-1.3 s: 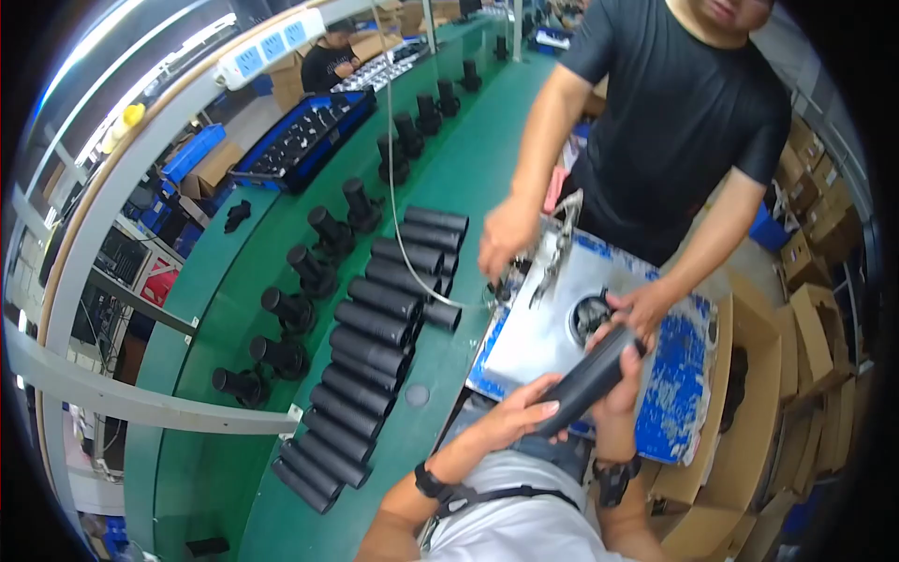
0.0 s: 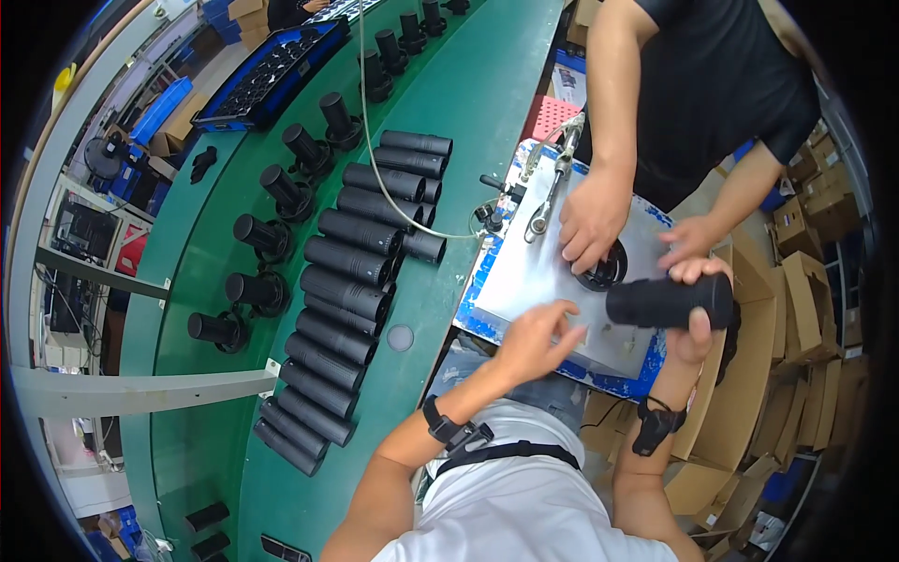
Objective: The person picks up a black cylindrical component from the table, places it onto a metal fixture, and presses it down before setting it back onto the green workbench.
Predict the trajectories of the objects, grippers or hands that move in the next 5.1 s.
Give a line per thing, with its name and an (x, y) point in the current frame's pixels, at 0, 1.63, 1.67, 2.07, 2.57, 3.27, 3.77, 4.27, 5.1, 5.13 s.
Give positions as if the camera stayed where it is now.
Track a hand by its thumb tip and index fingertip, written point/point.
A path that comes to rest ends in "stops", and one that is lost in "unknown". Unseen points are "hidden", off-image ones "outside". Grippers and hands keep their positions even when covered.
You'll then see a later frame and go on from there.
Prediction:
black cylindrical tube: (670, 303) (618, 249) (617, 251) (622, 249) (643, 282) (229, 327) (232, 312) stops
black cylindrical tube: (207, 517) (207, 517) (207, 517) (207, 517) (207, 517) (207, 517) (207, 517) (207, 517) (212, 487) (208, 487)
left hand: (575, 330)/(574, 315) (504, 187)/(493, 175) (504, 189)/(492, 176) (506, 187)/(492, 186) (593, 298)/(575, 210) (237, 317)/(205, 327) (307, 307)/(287, 297) (249, 383)/(248, 376) (203, 479)/(187, 485) (196, 478)/(182, 486)
right hand: (697, 317)/(708, 266) (616, 240)/(620, 221) (613, 238)/(622, 222) (611, 237)/(625, 225) (705, 337)/(686, 198) (596, 324)/(594, 303) (612, 310)/(612, 291) (593, 329)/(594, 321) (587, 329)/(587, 323) (584, 329)/(584, 323)

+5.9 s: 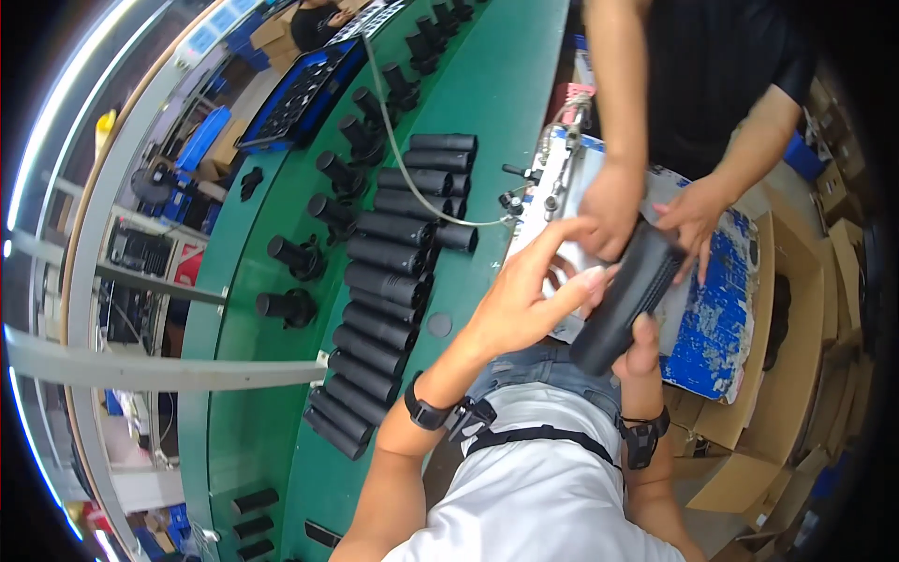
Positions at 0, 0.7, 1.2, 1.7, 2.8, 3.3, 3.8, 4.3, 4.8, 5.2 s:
black cylindrical tube: (628, 299) (678, 209) (640, 212) (642, 220) (768, 177) (498, 347) (531, 361) (512, 363) (515, 331) (280, 293)
left hand: (607, 299)/(597, 242) (565, 302)/(579, 306) (565, 299)/(577, 301) (533, 234)/(539, 230) (537, 158)/(519, 134) (539, 348)/(524, 326) (498, 359)/(496, 351) (428, 349)/(454, 322) (492, 376)/(472, 323) (289, 287)/(269, 298)
right hand: (640, 330)/(600, 278) (665, 211)/(677, 182) (616, 212)/(635, 192) (631, 207)/(644, 188) (751, 199)/(741, 180) (505, 343)/(493, 336) (521, 390)/(517, 372) (518, 394)/(519, 360) (506, 373)/(502, 318) (593, 323)/(586, 307)

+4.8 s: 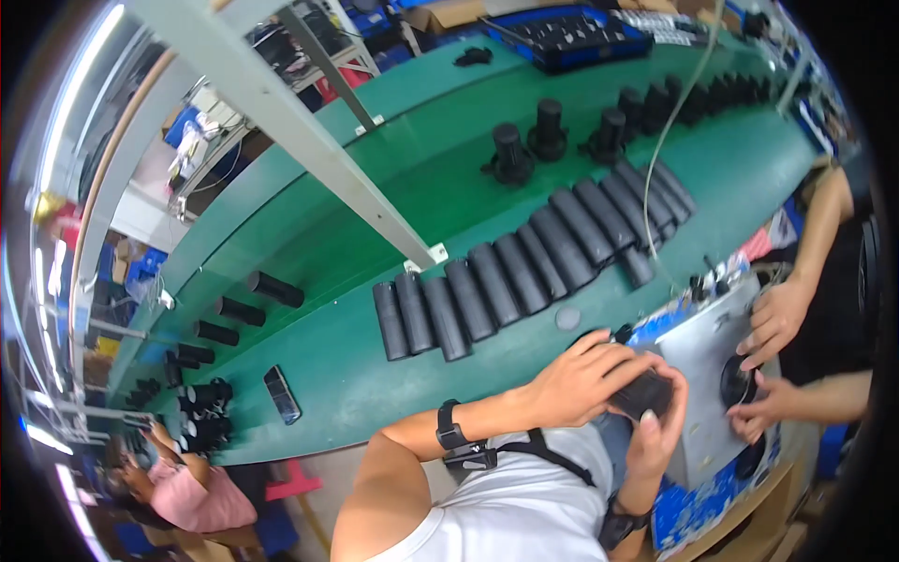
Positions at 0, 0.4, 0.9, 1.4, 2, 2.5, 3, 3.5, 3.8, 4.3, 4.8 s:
black cylindrical tube: (635, 385) (436, 174) (399, 192) (461, 173) stops
black cylindrical tube: (277, 289) (277, 289) (277, 289) (277, 289) (277, 289) (286, 296) (339, 292) (689, 390) (742, 419) (744, 432) (749, 419)
left hand: (598, 406)/(629, 356) (460, 178)/(428, 170) (411, 182)/(381, 169) (562, 265)/(565, 233) (441, 255)/(444, 251) (298, 291)/(280, 280) (346, 295)/(321, 285) (659, 321)/(664, 285) (678, 430)/(697, 391) (699, 439)/(738, 396) (708, 397)/(722, 375)
right hand: (639, 419)/(651, 372) (681, 423)/(680, 407) (719, 473)/(720, 472) (732, 447)/(737, 443) (703, 443)/(721, 439) (715, 442)/(727, 438) (687, 464)/(693, 440) (705, 411)/(670, 359) (734, 451)/(749, 394) (748, 490)/(774, 458) (750, 454)/(777, 431)

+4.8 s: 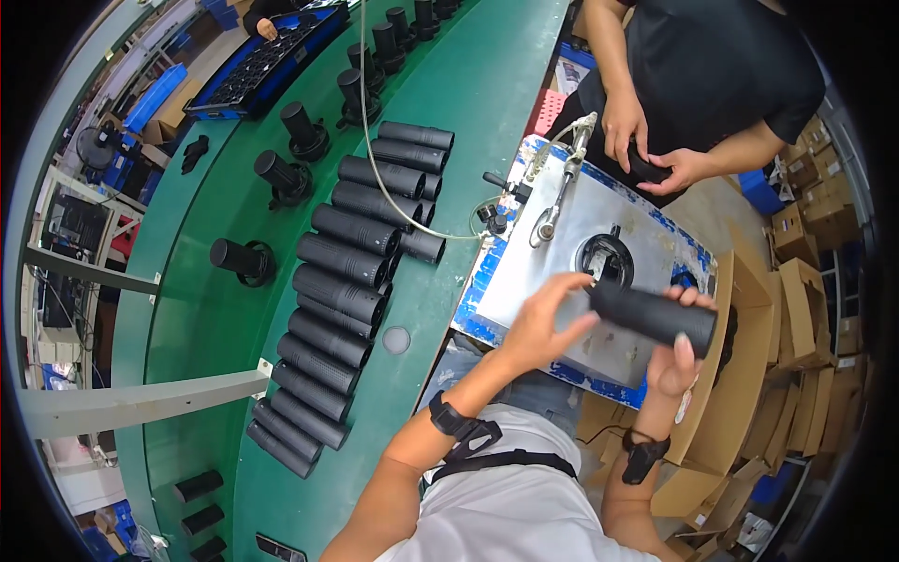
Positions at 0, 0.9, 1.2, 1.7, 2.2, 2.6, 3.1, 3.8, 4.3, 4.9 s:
black cylindrical tube: (652, 316) (624, 250) (623, 256) (629, 255) (689, 342) (237, 278) (221, 311) (225, 304) stops
left hand: (589, 317)/(590, 285) (590, 298)/(591, 254) (541, 238)/(541, 216) (508, 178)/(493, 173) (540, 323)/(533, 228) (280, 282)/(234, 265) (215, 307)/(187, 307) (525, 305)/(523, 274) (457, 327)/(458, 313) (435, 333)/(433, 318)
right hand: (681, 344)/(701, 295) (613, 251)/(615, 225) (612, 244)/(626, 233) (611, 238)/(623, 235) (749, 347)/(711, 227) (574, 328)/(574, 286) (605, 346)/(606, 341) (620, 358)/(593, 319) (626, 368)/(623, 357) (621, 345)/(619, 339)

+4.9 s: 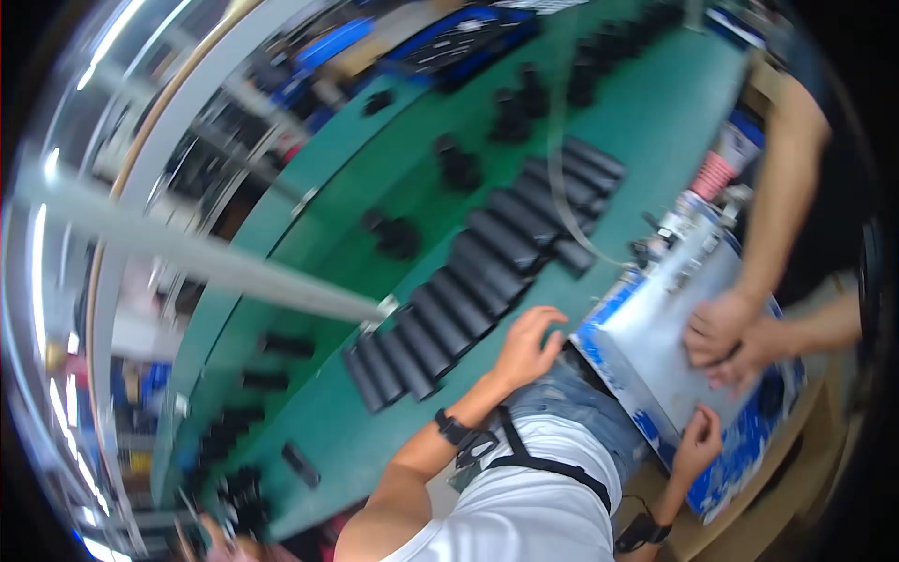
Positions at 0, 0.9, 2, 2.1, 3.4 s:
black cylindrical tube: (288, 346) (287, 344) (677, 401) (689, 401) (761, 347)
left hand: (557, 335)/(561, 320) (277, 330)/(258, 329) (653, 404)/(660, 344) (652, 403)/(658, 355) (660, 374)/(666, 360)
right hand: (700, 416)/(700, 409) (685, 386)/(684, 379) (682, 407)/(689, 353) (706, 411)/(705, 355) (771, 356)/(792, 331)

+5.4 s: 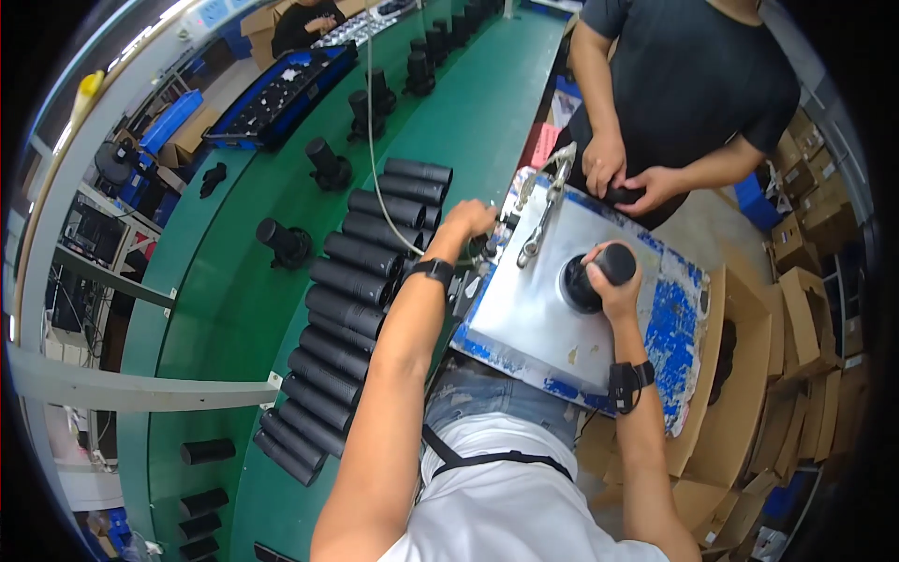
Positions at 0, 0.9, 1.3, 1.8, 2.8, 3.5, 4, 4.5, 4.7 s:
black cylindrical tube: (600, 273) (239, 302) (262, 312) stops
black cylindrical tube: (208, 451) (208, 451) (208, 451) (208, 451) (208, 451) (208, 451) (226, 412) (483, 390) (559, 342)
left hand: (496, 213)/(485, 211) (248, 287)/(227, 286) (263, 295)/(232, 301) (330, 291)/(307, 272) (436, 341)/(435, 333) (212, 426)/(210, 422) (215, 410)/(193, 412) (449, 367)/(451, 322) (517, 339)/(513, 296)
right hand: (590, 267)/(603, 251) (569, 349)/(564, 334) (595, 357)/(589, 350) (605, 351)/(572, 342) (567, 369)/(562, 358) (565, 335)/(559, 330) (561, 340)/(556, 335) (510, 369)/(468, 382) (589, 334)/(541, 315)

